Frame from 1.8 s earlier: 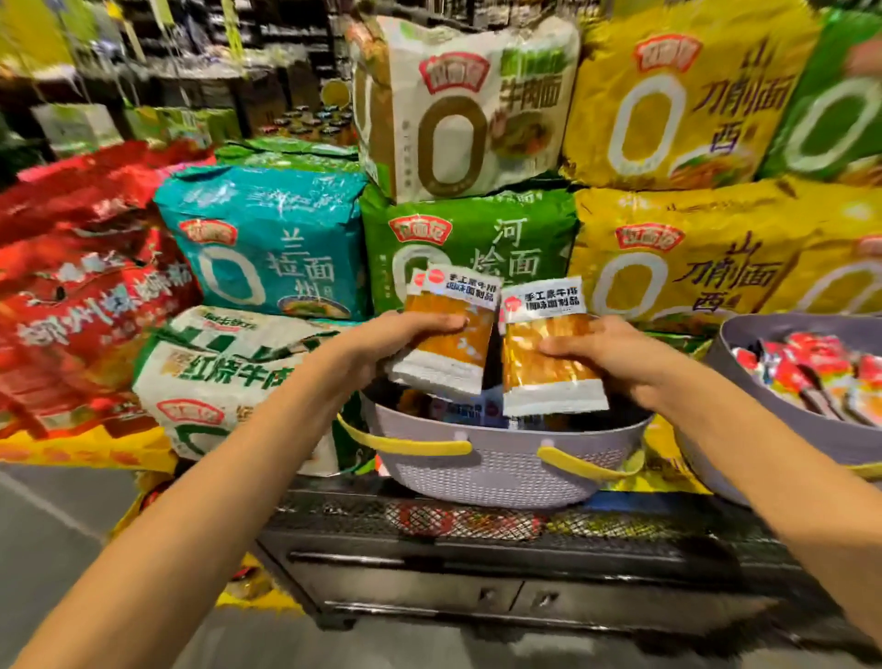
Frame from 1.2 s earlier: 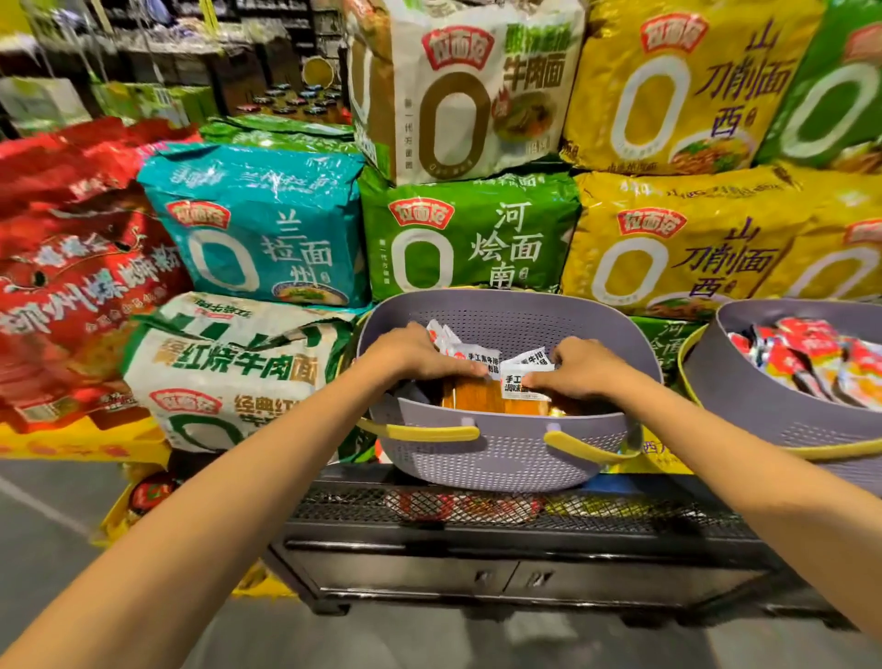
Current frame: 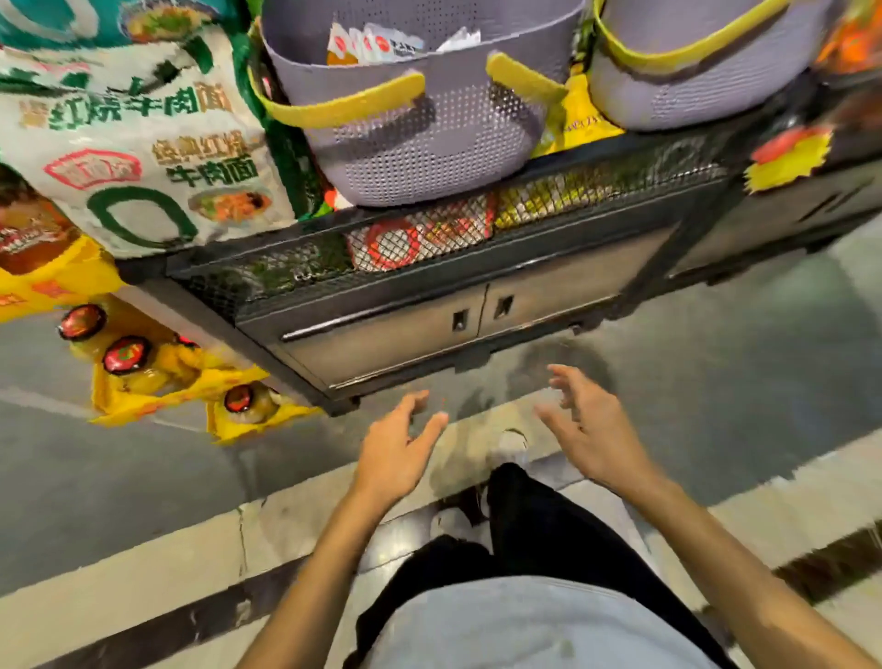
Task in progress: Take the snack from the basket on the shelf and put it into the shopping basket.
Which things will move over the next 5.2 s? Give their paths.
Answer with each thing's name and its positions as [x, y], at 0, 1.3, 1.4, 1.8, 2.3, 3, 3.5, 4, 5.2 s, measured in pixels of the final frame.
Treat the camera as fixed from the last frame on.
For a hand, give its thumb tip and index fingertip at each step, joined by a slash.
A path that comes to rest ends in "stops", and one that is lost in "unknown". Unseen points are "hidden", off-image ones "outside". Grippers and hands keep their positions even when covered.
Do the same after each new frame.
left hand: [444, 411]/[431, 391] outside outside outside outside outside outside outside outside
right hand: [535, 401]/[544, 366] outside outside outside outside outside outside outside outside

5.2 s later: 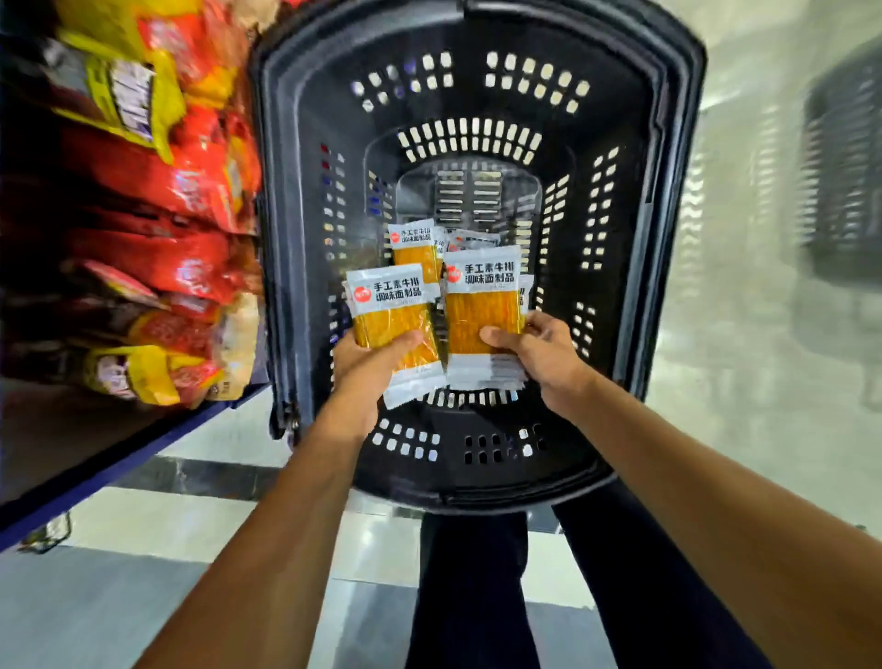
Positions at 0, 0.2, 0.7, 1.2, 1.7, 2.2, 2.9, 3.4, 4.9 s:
bunch of orange-and-white snack packets: [395, 332] [380, 385] outside hidden outside outside outside outside hidden
bunch of orange-and-white snack packets: [484, 317] [537, 361] hidden hidden outside outside outside outside outside
left hand: [423, 338]/[400, 324] [414, 404]/[388, 378] unknown
right hand: [478, 337]/[495, 321] [537, 410]/[542, 372] unknown

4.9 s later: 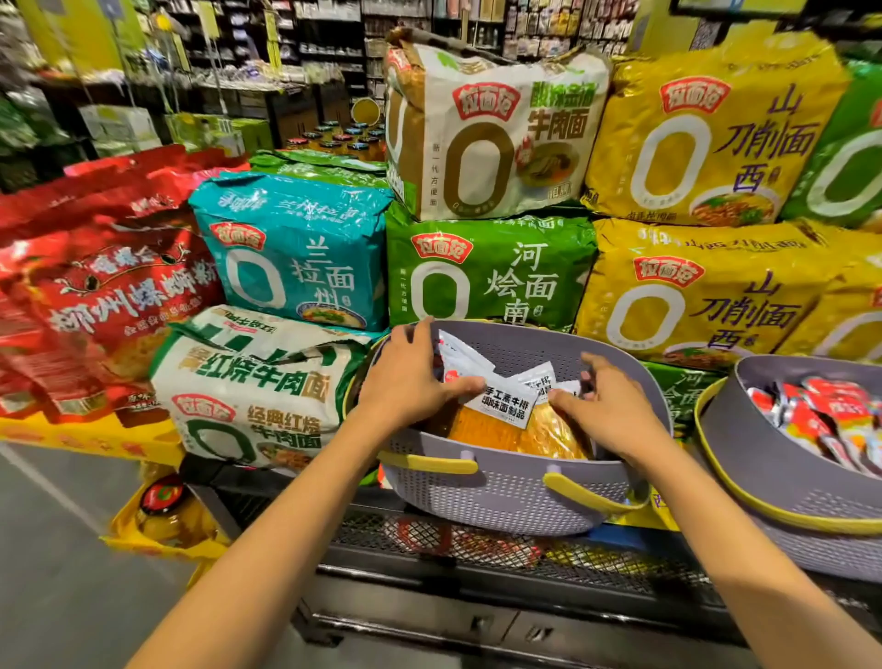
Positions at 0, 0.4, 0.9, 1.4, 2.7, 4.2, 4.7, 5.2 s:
bunch of orange-and-white snack packets: [487, 410] [464, 401] [464, 401] [464, 401] hidden hidden hidden hidden
left hand: [484, 377]/[433, 316] [454, 372]/[439, 329] outside/[339, 629] outside unknown
right hand: [546, 388]/[578, 348] [556, 377]/[576, 335] outside outside unknown

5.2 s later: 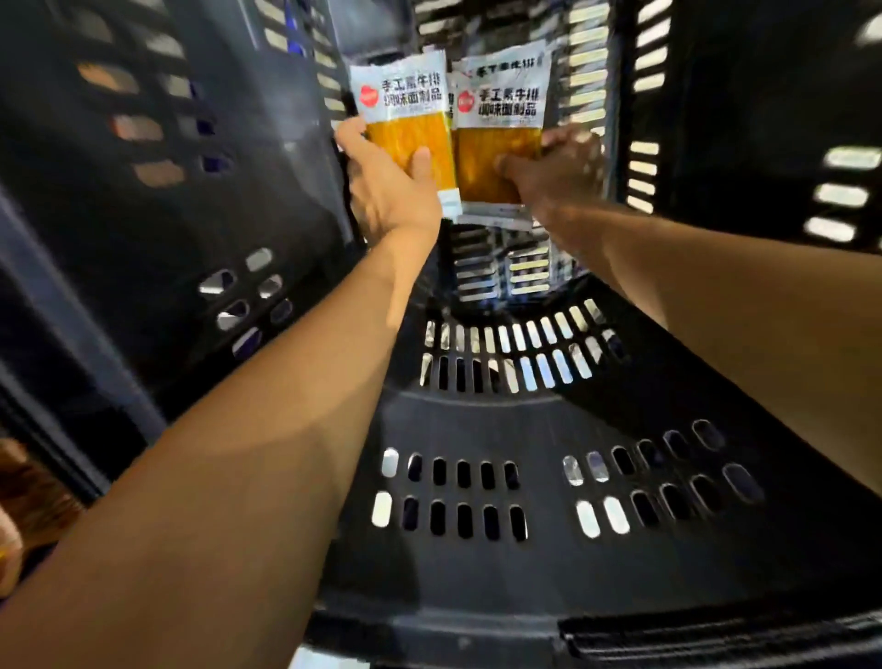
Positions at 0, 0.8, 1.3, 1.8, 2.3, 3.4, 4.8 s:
bunch of orange-and-white snack packets: [408, 135] [420, 181] hidden hidden hidden hidden outside
bunch of orange-and-white snack packets: [499, 138] [520, 162] hidden hidden hidden hidden hidden
left hand: [414, 148]/[352, 129] [443, 192]/[395, 185] unknown
right hand: [491, 153]/[537, 138] [505, 176]/[526, 173] unknown

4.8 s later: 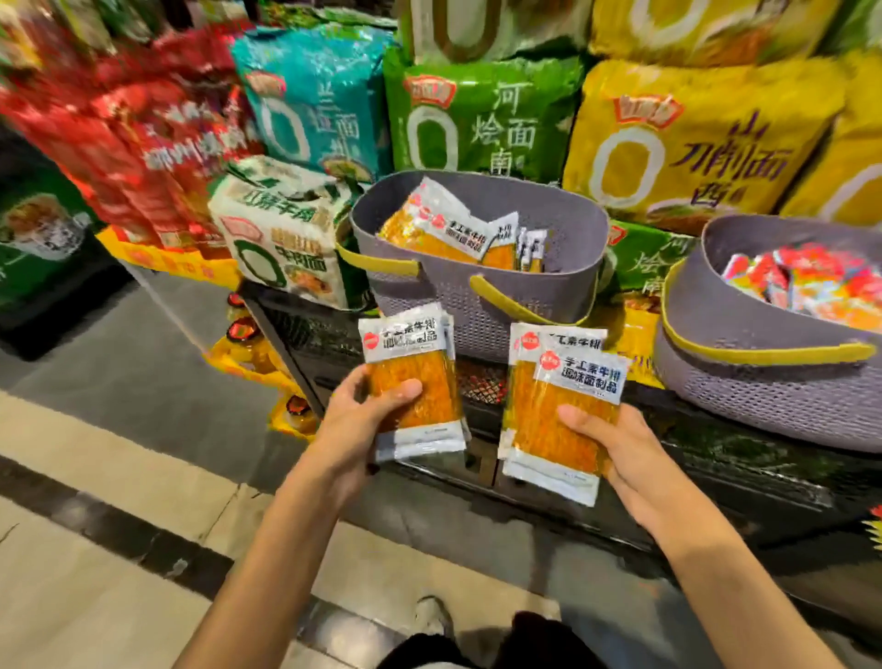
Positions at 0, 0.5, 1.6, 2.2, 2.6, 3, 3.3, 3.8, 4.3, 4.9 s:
bunch of orange-and-white snack packets: [413, 383] [442, 184] [460, 217] [460, 217] [460, 217] [460, 217] hidden hidden hidden hidden
bunch of orange-and-white snack packets: [560, 412] [549, 198] [528, 232] [528, 232] [528, 232] hidden hidden hidden hidden hidden
left hand: [425, 380]/[401, 352] [451, 180]/[430, 171] [453, 238]/[445, 207] [394, 454]/[392, 425] [362, 547]/[377, 519] outside outside outside unknown
right hand: [553, 397]/[552, 379] [538, 188]/[553, 175] [560, 251]/[568, 215] [459, 463]/[473, 429] [426, 619]/[457, 592] outside outside outside unknown

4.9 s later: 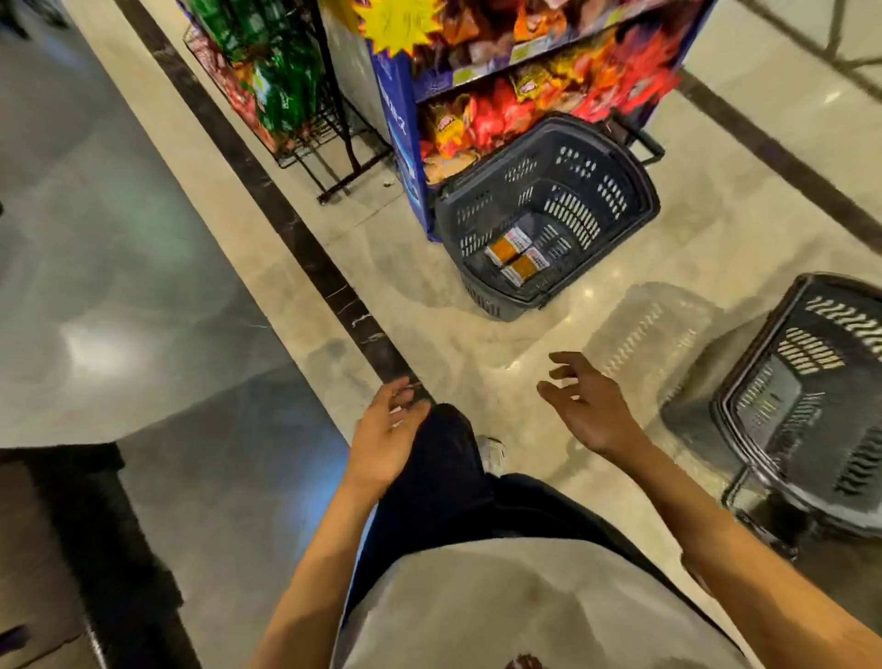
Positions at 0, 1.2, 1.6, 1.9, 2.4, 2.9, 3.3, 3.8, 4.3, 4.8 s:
bunch of orange-and-white snack packets: [507, 247] [507, 247] [513, 238] [512, 243] [506, 248] [513, 206] [552, 121] [517, 77] [503, 132] [483, 348]
bunch of orange-and-white snack packets: [525, 266] [525, 266] [522, 274] [520, 280] [517, 289] [532, 277] [593, 216] [572, 245] [479, 325] [389, 487]
left hand: [424, 398]/[418, 374] [529, 204]/[525, 201] [512, 237]/[502, 226] [508, 249]/[503, 234] [510, 251]/[501, 242] [520, 211]/[513, 204] [557, 126]/[550, 121] [518, 77]/[524, 71] [488, 129]/[513, 135] [459, 348]/[489, 349]
right hand: [536, 380]/[545, 354] [549, 218]/[558, 226] unknown

